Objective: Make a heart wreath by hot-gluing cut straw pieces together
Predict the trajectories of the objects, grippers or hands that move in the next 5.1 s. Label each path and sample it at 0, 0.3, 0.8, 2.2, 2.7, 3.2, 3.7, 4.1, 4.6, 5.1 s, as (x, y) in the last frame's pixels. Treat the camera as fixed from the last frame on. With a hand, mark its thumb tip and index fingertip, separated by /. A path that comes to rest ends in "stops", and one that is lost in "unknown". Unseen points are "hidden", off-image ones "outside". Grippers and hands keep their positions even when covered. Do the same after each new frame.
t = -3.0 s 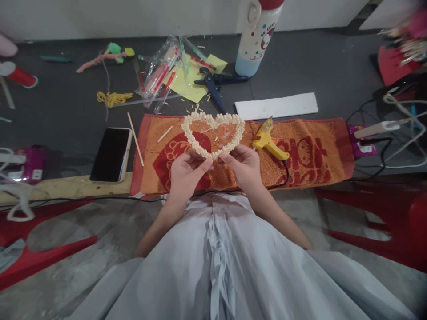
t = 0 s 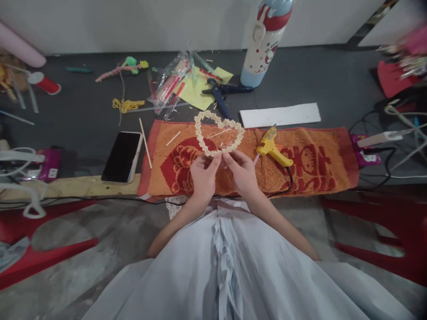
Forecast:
heart-shaped straw wreath: (219, 134) (218, 135) (215, 134) (215, 130) (210, 125) (204, 141) (192, 157) (193, 161) (193, 168) (193, 169)
yellow hot glue gun: (270, 145) (270, 145) (265, 139) (352, 126) (317, 136) (268, 147) (229, 156) (239, 142) (247, 144) (238, 149)
left hand: (222, 154)/(218, 157) (222, 154)/(218, 156) (217, 152)/(216, 156) (218, 151)/(212, 154) (213, 150)/(207, 152) (204, 162)/(203, 165) (197, 177)/(195, 180) (195, 180)/(194, 183) (196, 180)/(193, 189) (191, 191)/(190, 191)
right hand: (223, 155)/(220, 154) (221, 158)/(222, 162) (261, 149)/(261, 154) (330, 137)/(335, 143) (301, 153)/(295, 150) unknown

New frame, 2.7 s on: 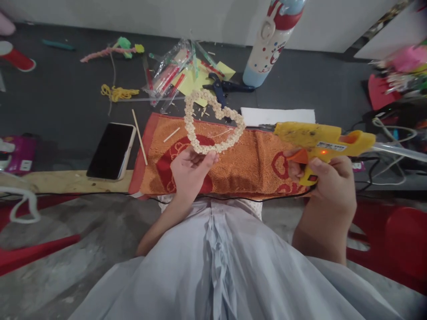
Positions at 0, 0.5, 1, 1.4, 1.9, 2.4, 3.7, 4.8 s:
heart-shaped straw wreath: (213, 124) (204, 140) (190, 156) (191, 160) (190, 167) stops
yellow hot glue gun: (322, 144) (270, 153) (227, 161) (239, 147) (247, 148) (237, 151) (208, 167) (202, 155)
left hand: (216, 151)/(208, 153) (205, 163)/(202, 166) (195, 178)/(192, 180) (193, 181)/(191, 183) (194, 180)/(190, 189) (187, 192)/(186, 190) (191, 193)/(188, 183) (189, 186)/(185, 185)

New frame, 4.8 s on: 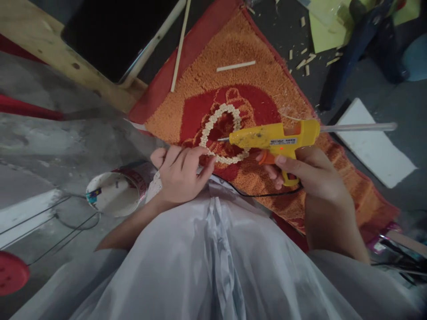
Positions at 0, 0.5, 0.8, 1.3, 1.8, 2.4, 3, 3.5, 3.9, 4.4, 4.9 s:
yellow hot glue gun: (278, 140) (283, 140) (287, 139) (284, 137) (272, 142) (260, 146) (277, 138) (291, 135) (280, 129) stops
left hand: (211, 158)/(207, 154) (210, 160)/(209, 154) (210, 158)/(210, 153) (210, 154)/(210, 152) (205, 163)/(209, 160) (203, 168)/(212, 162) (204, 165)/(205, 162) (192, 150)/(195, 143) (195, 153)/(201, 143) (199, 154)/(201, 144) (205, 155)/(201, 153)
right hand: (275, 159)/(262, 167) (276, 160)/(265, 165) (280, 160)/(272, 167) (280, 158)/(276, 172) (269, 160)/(272, 177) (257, 165)/(261, 179) (269, 161)/(261, 165) (284, 151)/(299, 137) (259, 162)/(256, 153) (216, 150)/(215, 154) (213, 151)/(215, 158)

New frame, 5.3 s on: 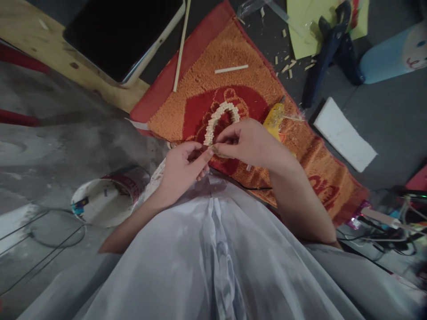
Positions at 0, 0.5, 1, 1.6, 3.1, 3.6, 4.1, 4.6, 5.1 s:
heart-shaped straw wreath: (225, 128) (223, 128) (224, 127) (224, 128) (224, 131) (228, 132) (230, 132) (231, 132) (234, 131)
left hand: (219, 152)/(208, 158) (216, 148)/(209, 157) (218, 148)/(209, 156) (218, 153)/(212, 158) (214, 153)/(210, 161) (201, 156)/(203, 148) unknown
right hand: (217, 148)/(218, 153) (219, 147)/(219, 156) (216, 146)/(214, 152) (220, 148)/(217, 155) (236, 138)/(231, 144) (256, 157)/(254, 157) (256, 161)/(251, 164) stops

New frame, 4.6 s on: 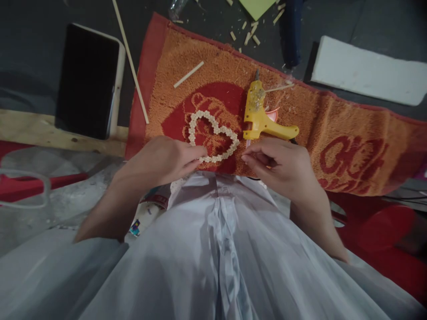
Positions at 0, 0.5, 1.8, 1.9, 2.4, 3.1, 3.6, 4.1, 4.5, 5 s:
heart-shaped straw wreath: (213, 138) (212, 138) (212, 141) (212, 141) (204, 141) (205, 133) (207, 139) (205, 146) (212, 145) (240, 129)
yellow hot glue gun: (259, 114) (259, 114) (259, 114) (259, 114) (259, 114) (259, 114) (259, 114) (256, 117) (264, 112) (424, 60)
left hand: (197, 163)/(198, 160) (176, 150)/(179, 148) (198, 125)/(194, 121) (195, 123)/(193, 120) (185, 116)/(176, 113) (156, 125)/(152, 88) (171, 131)/(163, 106) (183, 137)/(174, 119) (191, 136)/(181, 116) (219, 118)/(205, 102)
right hand: (246, 157)/(243, 161) (249, 157)/(244, 157) (225, 160)/(238, 148) (225, 161)/(238, 148) (229, 156)/(231, 128) (254, 135)/(257, 103) (241, 144)/(244, 117) (270, 140)/(268, 120) (274, 128)/(273, 105) (393, 93)/(420, 60)

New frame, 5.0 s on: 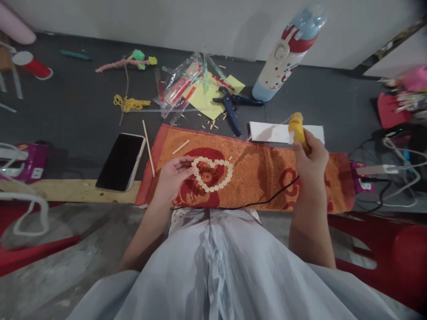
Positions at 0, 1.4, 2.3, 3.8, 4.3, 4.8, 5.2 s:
yellow hot glue gun: (298, 130) (280, 140) stops
bundle of yellow string: (131, 104) (131, 104) (131, 104) (131, 104) (131, 104) (130, 103) (113, 101)
left hand: (199, 169)/(192, 161) (198, 167)/(199, 163) (190, 170)/(194, 164) (150, 148)/(154, 150) (133, 118)/(137, 119) (113, 95)/(119, 98) (81, 45)/(90, 48)
right hand: (294, 144)/(298, 129) (231, 164)/(227, 163) (237, 161)/(229, 158) (229, 157)/(221, 154) (223, 155)/(217, 154) (213, 149)/(207, 148) (187, 116)/(181, 117)

